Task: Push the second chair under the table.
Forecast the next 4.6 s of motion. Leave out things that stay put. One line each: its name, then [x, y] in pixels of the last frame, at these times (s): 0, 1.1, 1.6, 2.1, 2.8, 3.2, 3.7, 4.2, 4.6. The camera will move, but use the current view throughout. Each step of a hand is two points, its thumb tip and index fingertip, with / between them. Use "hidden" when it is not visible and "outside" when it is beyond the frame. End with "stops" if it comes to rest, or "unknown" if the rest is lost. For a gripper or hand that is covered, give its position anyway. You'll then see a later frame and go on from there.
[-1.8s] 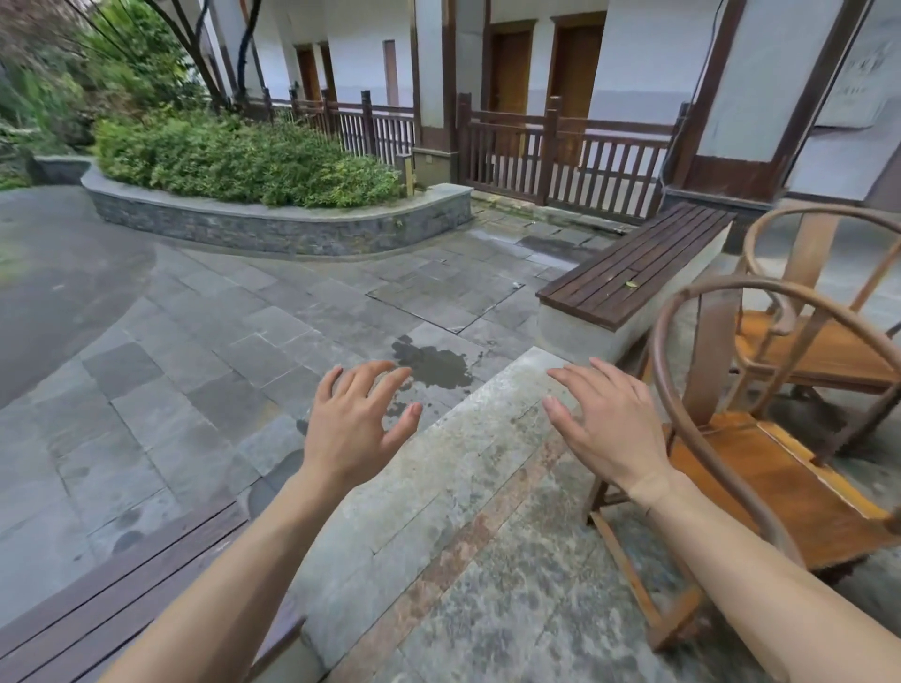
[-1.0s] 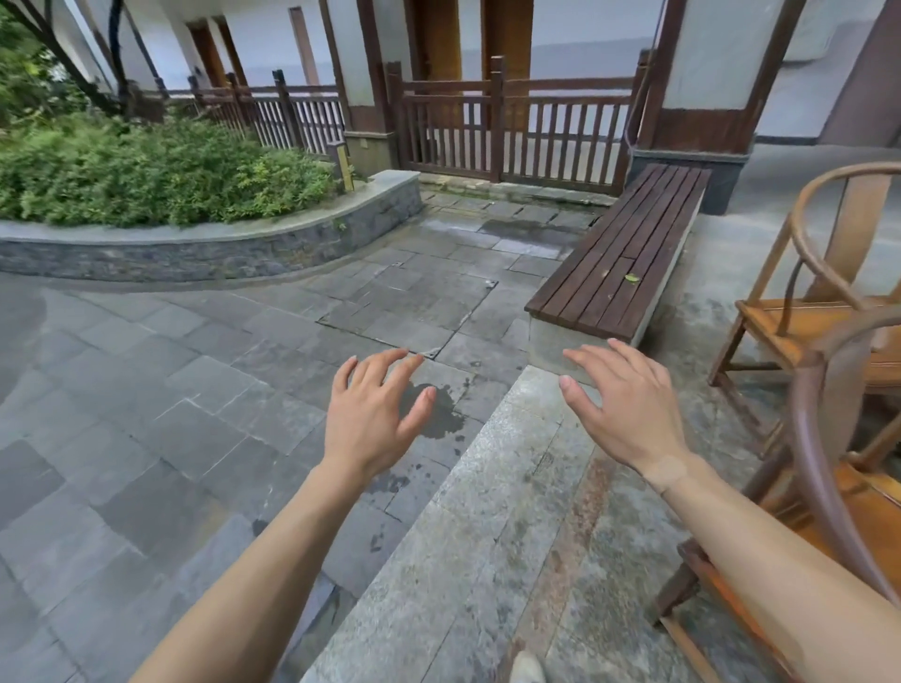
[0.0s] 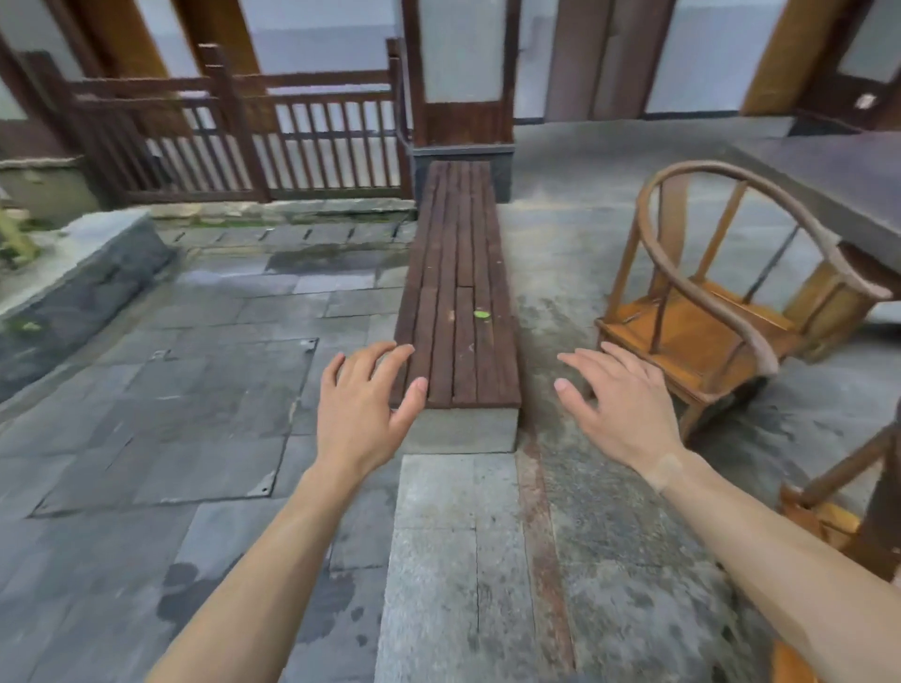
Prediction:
wooden horseshoe-back armchair: [847, 542] [847, 542] [847, 542] [847, 542] outside outside outside outside outside
left hand: [414, 379]/[405, 355] [860, 325]/[885, 330] [830, 420]/[855, 437] [807, 559]/[828, 565] [815, 567]/[827, 567] [814, 565]/[823, 563] [851, 587]/[858, 584] outside outside
right hand: [562, 382]/[560, 359] [883, 357]/outside [855, 489]/[891, 530] [804, 643]/[833, 680] [810, 678]/outside [812, 680]/outside outside outside outside

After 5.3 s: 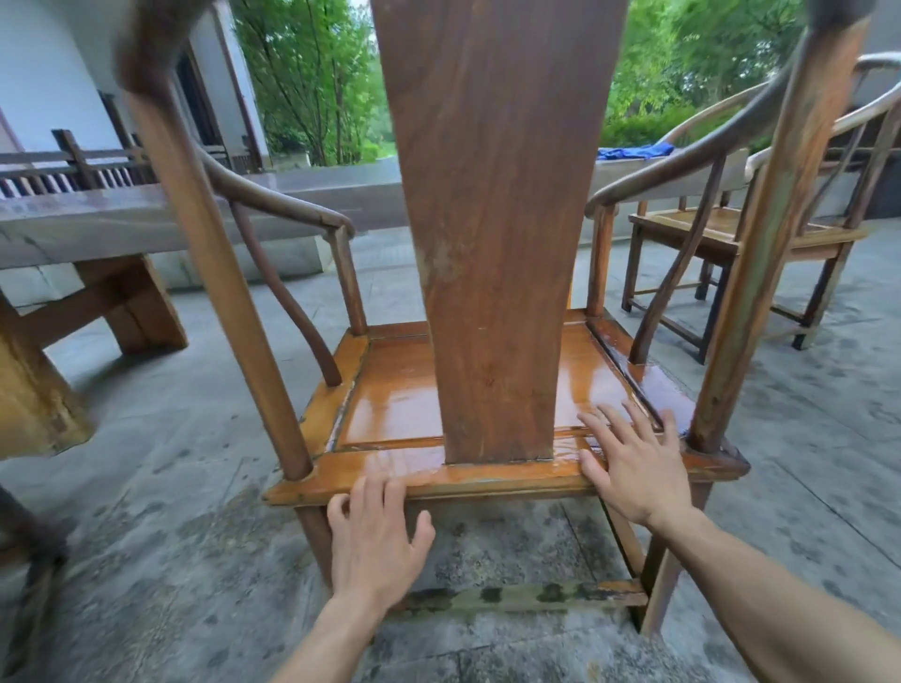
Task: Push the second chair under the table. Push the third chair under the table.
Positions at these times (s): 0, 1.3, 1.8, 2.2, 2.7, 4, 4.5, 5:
wooden horseshoe-back armchair: [493, 359] [536, 366] stops

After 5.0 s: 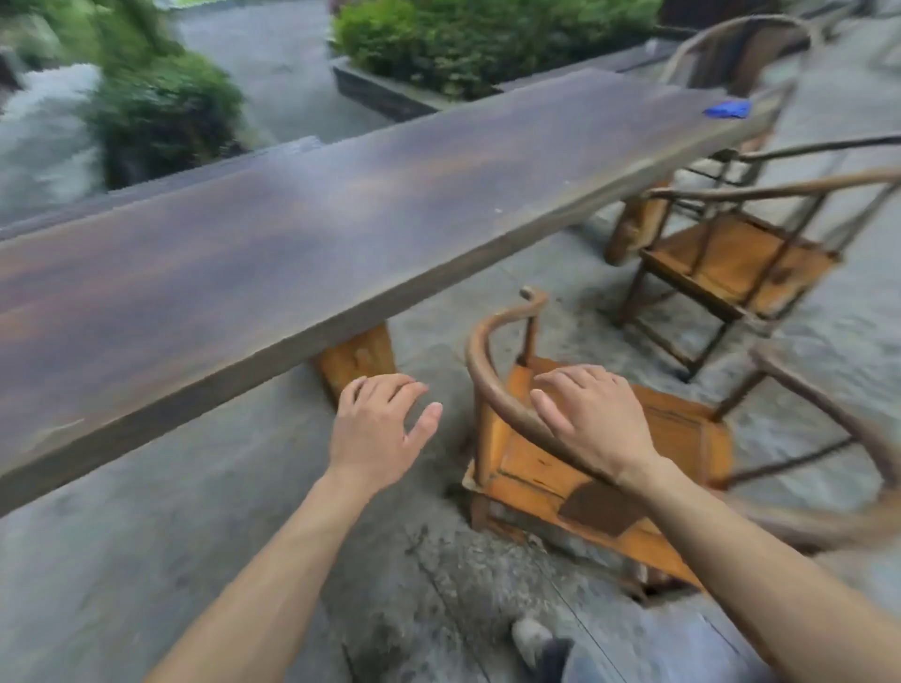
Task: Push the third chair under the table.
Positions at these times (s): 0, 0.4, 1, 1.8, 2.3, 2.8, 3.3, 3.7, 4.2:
wooden horseshoe-back armchair: [612, 458] [612, 458] [612, 458] [612, 469] [600, 470] [597, 471] [608, 445] [613, 413] [626, 377]
left hand: [435, 410]/[425, 400] [555, 520]/[550, 490] [576, 532]/[566, 509] [541, 503]/[542, 475] [540, 503]/[540, 474] [538, 501]/[537, 473] [557, 483]/[553, 456] [575, 457]/[568, 433] [610, 428]/[595, 409]
right hand: [546, 404]/[548, 399] [756, 607]/[760, 577] [767, 628]/[769, 599] [640, 545]/[658, 523] [639, 543]/[658, 522] [645, 542]/[665, 523] [661, 505]/[675, 485] [671, 458]/[681, 436] [686, 408]/[690, 386]

